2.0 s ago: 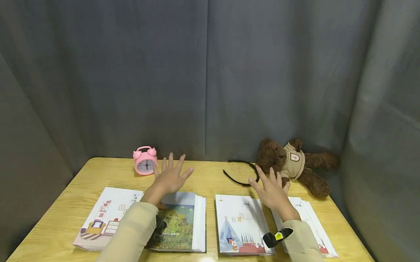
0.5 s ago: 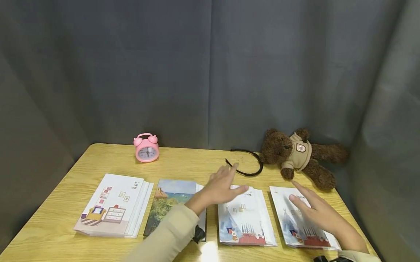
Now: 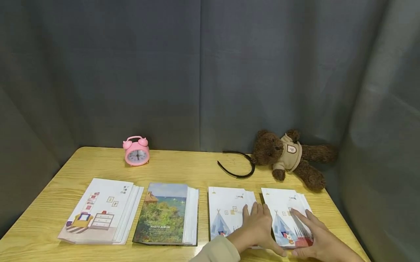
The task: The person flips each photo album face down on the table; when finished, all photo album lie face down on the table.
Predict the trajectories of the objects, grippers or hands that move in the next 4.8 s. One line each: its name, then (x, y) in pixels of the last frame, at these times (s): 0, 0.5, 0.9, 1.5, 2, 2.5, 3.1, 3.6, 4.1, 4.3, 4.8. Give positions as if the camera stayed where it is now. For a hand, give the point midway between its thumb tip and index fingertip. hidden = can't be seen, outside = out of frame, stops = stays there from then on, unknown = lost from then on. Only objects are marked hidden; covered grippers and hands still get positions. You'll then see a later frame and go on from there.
white and blue teepee photo album: (288, 217) (287, 216) (288, 213) (288, 210) (290, 207) (294, 210) (294, 211) (300, 215) (299, 215) (298, 217) (297, 223)
left hand: (274, 220) (275, 221) (273, 218) (287, 210) (296, 209) (301, 215) (301, 216) (294, 222) (290, 225) (288, 228) (288, 232)
right hand: (288, 222) (283, 222) (282, 220) (282, 213) (289, 212) (288, 218) (299, 210) (293, 210) (297, 216) (301, 220) (307, 229)

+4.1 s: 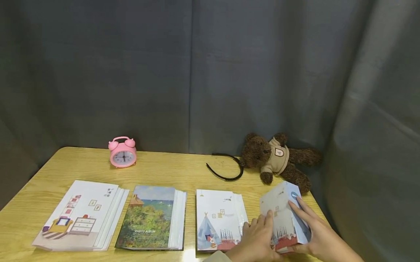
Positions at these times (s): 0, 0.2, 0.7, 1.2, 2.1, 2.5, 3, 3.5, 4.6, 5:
white and blue teepee photo album: (284, 218) (284, 219) (283, 225) stops
white and blue teepee photo album: (222, 220) (222, 220) (222, 220) (222, 220) (222, 220) (220, 220) (222, 218) (221, 215) (221, 208) (226, 208)
left hand: (276, 228) (274, 230) (274, 235) (273, 237) (208, 218) (206, 222) (206, 219) (207, 213) (222, 210) (231, 214)
right hand: (283, 219) (287, 222) (293, 231) (294, 230) (229, 219) (221, 224) (220, 223) (216, 221) (217, 214) (221, 212)

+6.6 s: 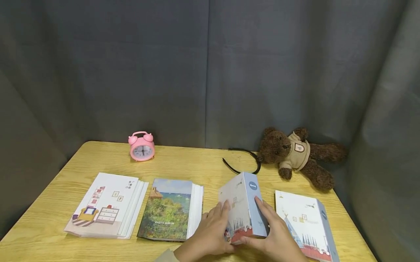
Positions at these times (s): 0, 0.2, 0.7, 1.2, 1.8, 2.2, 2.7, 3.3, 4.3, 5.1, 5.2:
green landscape photo album: (171, 210) (171, 210) (171, 210) (171, 210) (171, 210) (171, 210) (171, 209) (170, 208) (177, 199) (186, 198) (187, 198)
left hand: (233, 218) (232, 220) (232, 222) (231, 222) (191, 207) (160, 212) (157, 216) (157, 215) (176, 200) (186, 194) (182, 193)
right hand: (246, 210) (249, 214) (252, 223) (252, 225) (205, 218) (175, 222) (175, 220) (173, 218) (174, 204) (183, 198) (184, 197)

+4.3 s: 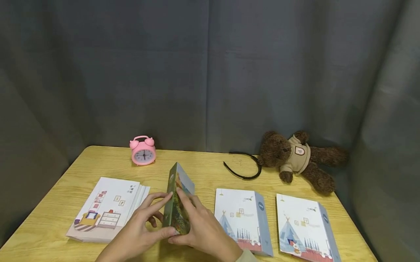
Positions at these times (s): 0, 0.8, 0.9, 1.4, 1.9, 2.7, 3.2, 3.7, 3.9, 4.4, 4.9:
green landscape photo album: (178, 202) (188, 202) (189, 202) (194, 201) (191, 202) (183, 210) (181, 214) (177, 215) stops
left hand: (177, 204) (187, 197) (183, 197) (192, 212) (196, 208) (173, 220) (169, 223) (143, 206) (115, 201) (100, 213) (101, 214)
right hand: (175, 208) (185, 201) (186, 201) (192, 200) (190, 200) (186, 214) (186, 224) (175, 206) (152, 205) (116, 216) (117, 217)

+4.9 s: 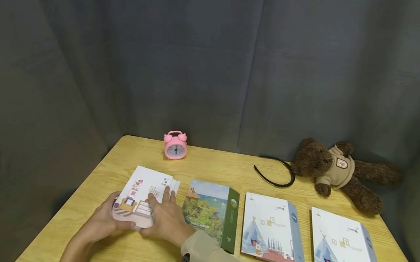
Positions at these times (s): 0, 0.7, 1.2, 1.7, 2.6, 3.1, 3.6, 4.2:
white and pink living-room photo album: (145, 198) (144, 190) (146, 188) (149, 191) (159, 190) (152, 199) (150, 204) (145, 202)
left hand: (136, 202) (141, 193) (147, 194) (146, 195) (161, 210) (141, 211) (140, 208) (196, 156)
right hand: (149, 207) (146, 196) (150, 195) (149, 189) (148, 198) (149, 210) (158, 201) (270, 172)

